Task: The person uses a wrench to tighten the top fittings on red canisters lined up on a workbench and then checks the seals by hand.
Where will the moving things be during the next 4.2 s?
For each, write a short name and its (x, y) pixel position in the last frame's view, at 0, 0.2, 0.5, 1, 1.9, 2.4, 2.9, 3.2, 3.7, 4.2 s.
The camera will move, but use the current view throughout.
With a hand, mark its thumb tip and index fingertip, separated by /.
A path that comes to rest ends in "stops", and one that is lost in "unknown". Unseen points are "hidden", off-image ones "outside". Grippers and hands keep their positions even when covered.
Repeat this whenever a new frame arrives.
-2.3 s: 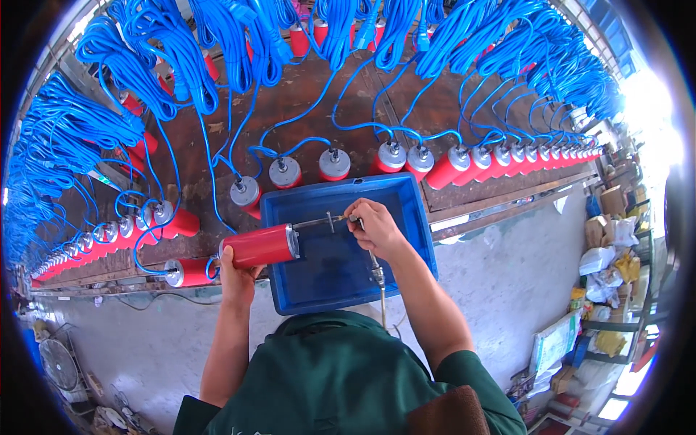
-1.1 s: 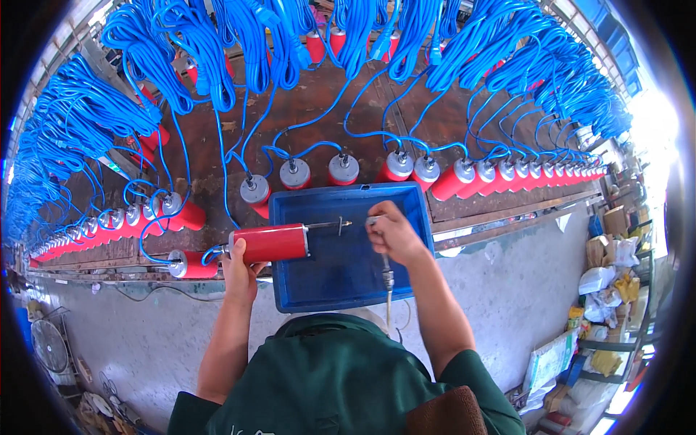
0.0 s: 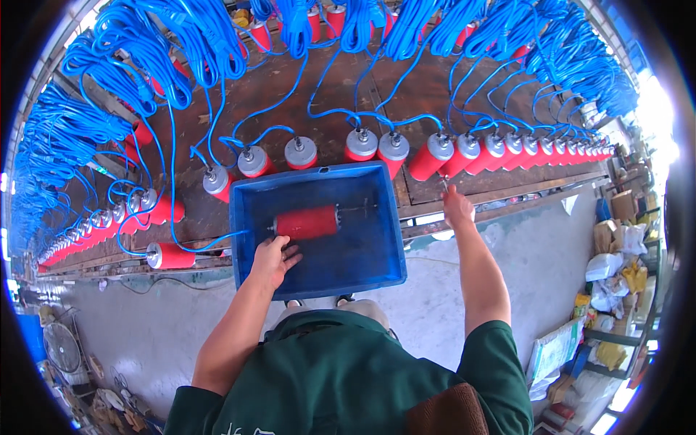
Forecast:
left hand: (287, 236)/(288, 232) (300, 248)/(298, 239) (318, 260)/(312, 241) (322, 250)/(317, 230) (325, 251)/(317, 231) (325, 253)/(317, 233) (324, 254)/(316, 233) (325, 254)/(317, 234) (326, 255)/(317, 235) (328, 260)/(319, 239)
right hand: (444, 193)/(452, 192) (444, 192)/(450, 183) (449, 203)/(451, 185) (402, 233)/(404, 219) stops

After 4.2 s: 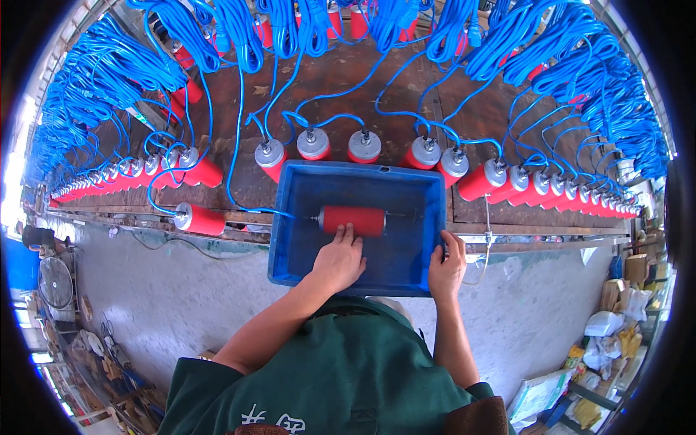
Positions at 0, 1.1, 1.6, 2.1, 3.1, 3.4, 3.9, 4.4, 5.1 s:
red canister with blue cord: (352, 221) (358, 206) (358, 204) (349, 203) (300, 219) (286, 226) stops
metal T-handle valve rod: (406, 216) (404, 211) (405, 209) (404, 209) (360, 230) (343, 232) (338, 232) (336, 231) (330, 234)
left hand: (362, 258)/(357, 236) (368, 222)/(366, 207) (354, 203)/(360, 190) (338, 216)/(357, 183) (282, 237)/(309, 197) (276, 242)/(294, 206) (273, 243)/(292, 207) (273, 241)/(292, 203) (274, 243)/(296, 208)
right hand: (441, 246)/(445, 232) (448, 246)/(450, 232) (442, 247)/(445, 232) (434, 246)/(439, 230) (364, 234)/(375, 244) (352, 243)/(358, 239) (352, 230)/(352, 249) (351, 245)/(344, 227) (335, 237)/(340, 236)

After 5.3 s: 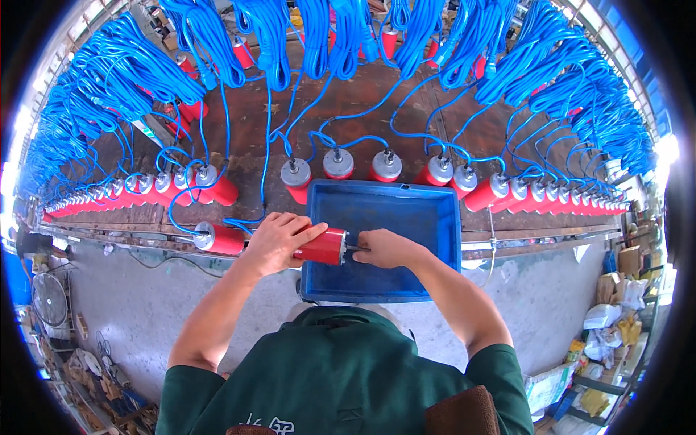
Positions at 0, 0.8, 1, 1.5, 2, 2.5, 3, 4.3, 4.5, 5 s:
red canister with blue cord: (315, 245) (315, 244) (315, 244) (316, 244) (317, 245) (319, 229) (276, 216) (256, 185) stops
red canister with blue cord: (297, 179) (297, 179) (297, 179) (297, 179) (297, 179) (297, 179) (297, 179) (297, 179) (301, 179) (285, 191)
metal T-handle valve rod: (357, 248) (355, 248) (353, 249) (356, 248) (365, 227) (362, 240) hidden (430, 275) (429, 275) (414, 275)
left hand: (300, 260)/(325, 225) (299, 261)/(325, 225) (299, 262)/(325, 225) (301, 260)/(327, 224) (300, 258)/(327, 224) (292, 234)/(280, 229) (259, 195)/(248, 190) (295, 202)/(271, 182) (315, 181)/(295, 156) (302, 200)/(280, 175)
right hand: (360, 249)/(361, 249) (354, 249)/(360, 249) (355, 255)/(360, 256) (357, 256)/(362, 253) (349, 227)/(357, 236) (336, 256)/(350, 227) (326, 254)/(336, 216) (430, 265)/(424, 268) (431, 268)/(420, 268) (411, 289)/(408, 277)

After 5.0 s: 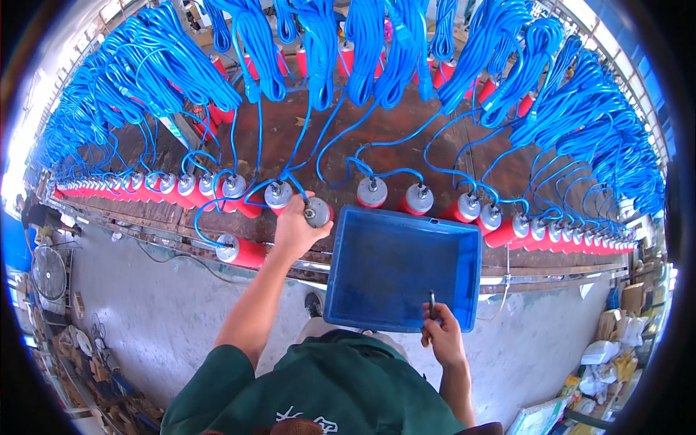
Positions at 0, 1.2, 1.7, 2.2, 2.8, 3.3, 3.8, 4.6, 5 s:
red canister with blue cord: (318, 214) (323, 259) stops
metal T-handle valve rod: (432, 307) (388, 275) (382, 282) stops
left hand: (331, 223)/(311, 195) (283, 239)/(304, 242) unknown
right hand: (427, 319)/(425, 308) (400, 281)/(396, 274) (394, 286)/(389, 281) (397, 284)/(398, 280) (408, 270)/(402, 290) (413, 269)/(406, 296) (403, 272)/(400, 293) (396, 269)/(389, 270) (394, 261)/(392, 291)

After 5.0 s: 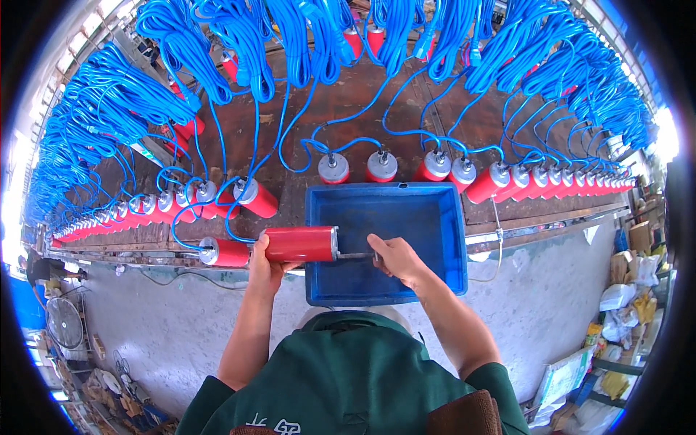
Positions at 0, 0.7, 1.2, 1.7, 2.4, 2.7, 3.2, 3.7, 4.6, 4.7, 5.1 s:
red canister with blue cord: (299, 245) (302, 244) (301, 242) (298, 242) (288, 241) (291, 243) (299, 241) (300, 240) (342, 232) (361, 230) (378, 232)
metal T-handle valve rod: (362, 256) (364, 254) (365, 251) (359, 255) (348, 250) (354, 250) (365, 247) (365, 246) hidden hidden hidden
metal air nozzle with hose: (498, 224) (498, 224) (498, 224) (498, 224) (496, 220) (496, 259) (418, 287) (404, 284) (532, 239) (508, 246) (505, 240)
left hand: (261, 232)/(284, 230) (267, 230)/(283, 228) (267, 230)/(283, 228) (265, 230)/(283, 227) (250, 232)/(269, 229) (254, 233)/(271, 230) (261, 231)/(281, 229) (262, 231)/(282, 229) (330, 229)/(311, 217) (358, 225)/(334, 212) (367, 214)/(354, 217)
right hand: (370, 234)/(375, 264) (377, 246)/(372, 248) (373, 269)/(374, 236) (367, 240)/(370, 260) (488, 211)/(494, 206) (498, 227)/(502, 208) (402, 235)/(393, 239) (396, 234)/(387, 237) (528, 228)/(517, 225) (506, 233)/(501, 249) (495, 241)/(498, 237)

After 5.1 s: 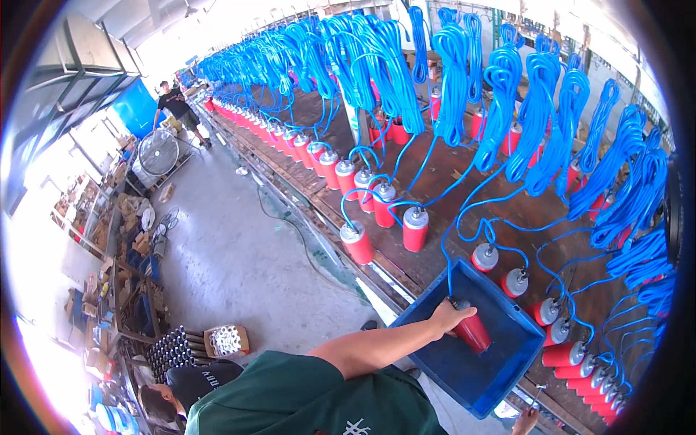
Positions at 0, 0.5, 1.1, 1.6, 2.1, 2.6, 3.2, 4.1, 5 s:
red canister with blue cord: (470, 326) (468, 322) (458, 322) (456, 324) (459, 325) (459, 323) (460, 324) (459, 324) (450, 320)
metal T-handle valve rod: hidden (489, 358) (479, 359) (479, 360) (480, 363) (481, 361) (481, 362) (480, 362) (470, 358)
metal air nozzle with hose: (537, 406) (538, 401) (539, 394) stops
left hand: (476, 307)/(464, 302) (456, 327)/(455, 321) (447, 349)/(453, 330) (448, 354)/(456, 336) (452, 362)/(459, 345) (450, 364)/(458, 345) (449, 361)/(457, 342) (446, 350)/(456, 330) (440, 333)/(472, 320)
right hand: (523, 408)/(528, 407) (521, 418)/(529, 413) (529, 397)/(536, 391) (513, 406)/(518, 401) outside outside outside outside/(428, 433) outside

